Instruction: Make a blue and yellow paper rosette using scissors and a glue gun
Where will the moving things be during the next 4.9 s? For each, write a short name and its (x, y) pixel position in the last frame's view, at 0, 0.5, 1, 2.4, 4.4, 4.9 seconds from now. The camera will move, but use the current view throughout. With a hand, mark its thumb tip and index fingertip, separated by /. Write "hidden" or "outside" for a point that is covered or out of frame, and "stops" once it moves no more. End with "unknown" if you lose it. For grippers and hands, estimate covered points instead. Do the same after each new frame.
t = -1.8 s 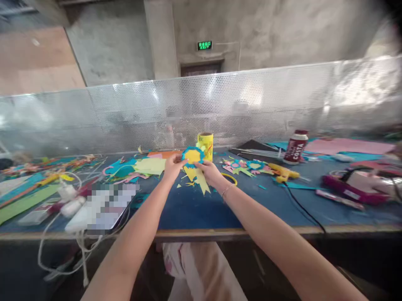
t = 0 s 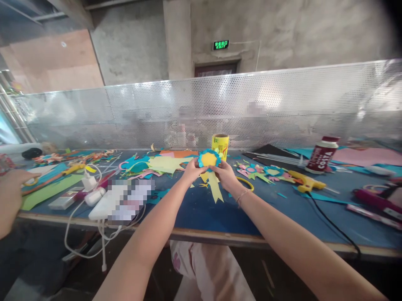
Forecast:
blue and yellow paper rosette: (209, 161) (208, 161) (209, 163) (209, 162) hidden (194, 172)
red and yellow handled scissors: (244, 183) (244, 183) (244, 183) (244, 183) (233, 184) (228, 177)

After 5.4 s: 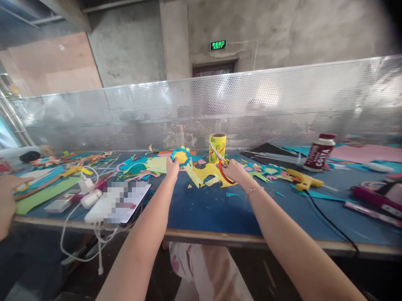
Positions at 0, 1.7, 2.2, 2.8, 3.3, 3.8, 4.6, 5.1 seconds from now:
blue and yellow paper rosette: (182, 159) (176, 152) stops
red and yellow handled scissors: (222, 163) (217, 175) stops
right hand: (216, 164)/(227, 166) (205, 172)/(214, 179) unknown

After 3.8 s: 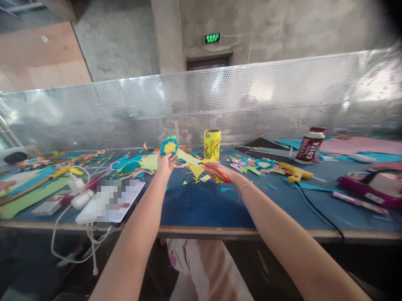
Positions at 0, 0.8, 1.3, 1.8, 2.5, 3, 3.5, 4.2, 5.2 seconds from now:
blue and yellow paper rosette: (170, 149) (170, 149) (170, 149) (174, 150) (192, 174) (194, 176) (194, 176) (198, 177) (201, 173)
red and yellow handled scissors: hidden hidden hidden (203, 167) (208, 176) (207, 178) (221, 176) stops
left hand: (173, 153)/(167, 148) (173, 152)/(167, 148) (172, 153)/(167, 148) (175, 152)/(172, 148) (193, 173)/(191, 169) (190, 167)/(181, 173) (190, 158)/(191, 167) (192, 156)/(195, 165) (180, 157)/(179, 154)
right hand: (200, 167)/(208, 172) (200, 167)/(209, 173) (201, 167)/(209, 173) (205, 162)/(211, 168) (211, 172)/(209, 169) (212, 174)/(211, 171) unknown

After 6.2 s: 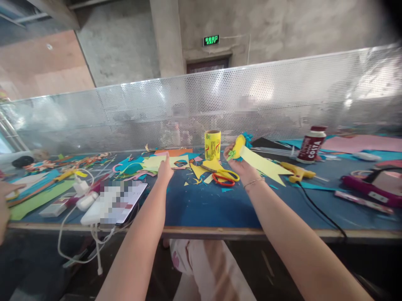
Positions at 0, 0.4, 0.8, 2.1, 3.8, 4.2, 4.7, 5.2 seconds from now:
blue and yellow paper rosette: (241, 148) (239, 148) (228, 153) (200, 187) stops
left hand: (171, 170)/(167, 153) (170, 171)/(167, 151) (170, 170)/(167, 151) (171, 170)/(171, 153) (176, 174)/(175, 170) stops
right hand: (239, 144)/(239, 140) (236, 147)/(236, 146) (225, 151)/(225, 148) (200, 180)/(198, 177) (213, 177)/(212, 175) (213, 176)/(212, 175) (216, 177)/(220, 171) unknown

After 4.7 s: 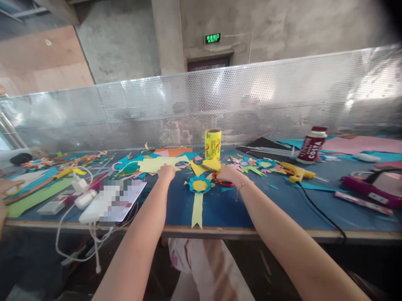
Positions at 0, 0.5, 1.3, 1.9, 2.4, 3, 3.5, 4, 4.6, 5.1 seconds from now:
blue and yellow paper rosette: (199, 187) (199, 187) (199, 187) (199, 187) (199, 186) (197, 177) (197, 173) (190, 178) stops
red and yellow handled scissors: (218, 175) (216, 173) (213, 169) (217, 164) (220, 163) (221, 158) (221, 159) (225, 146) (236, 149) (226, 151)
cut-up bright yellow paper sheet: (202, 168) (202, 168) (201, 168) (204, 168) (206, 168) (211, 170) (211, 170) (206, 156) (208, 163) (198, 161)
left hand: (176, 170)/(174, 170) (174, 171)/(173, 171) (176, 170)/(174, 164) (195, 174)/(189, 177) (199, 181)/(191, 178) (196, 169)/(194, 166) (195, 166)/(193, 163) (189, 171)/(188, 170) (199, 166)/(197, 169) (206, 166)/(203, 162)

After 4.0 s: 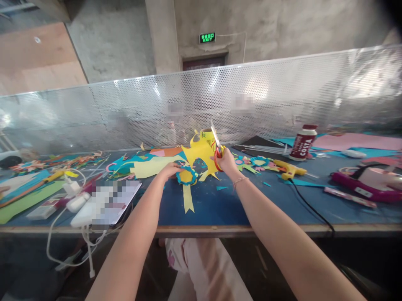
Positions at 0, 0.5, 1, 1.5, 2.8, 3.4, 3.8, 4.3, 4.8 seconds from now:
red and yellow handled scissors: (217, 145) (223, 149) (214, 153) (203, 166) (201, 165) (200, 166) (199, 165) (199, 166) (201, 168)
cut-up bright yellow paper sheet: (201, 156) (203, 163) (193, 161) (177, 151) (181, 151) (180, 152) (179, 152) (177, 155) (178, 155)
left hand: (185, 171)/(184, 170) (194, 166)/(192, 168) (201, 165)/(199, 162) (178, 149)/(177, 149) (187, 152)/(184, 149) (187, 152)/(184, 149) (187, 152)/(184, 150) (178, 148)/(179, 150) (181, 149)/(181, 150)
right hand: (211, 158)/(219, 154) (207, 152)/(213, 153) (200, 159)/(207, 156) (195, 164)/(202, 167) (192, 165)/(196, 166) (192, 165)/(197, 167) (192, 165)/(198, 170) stops

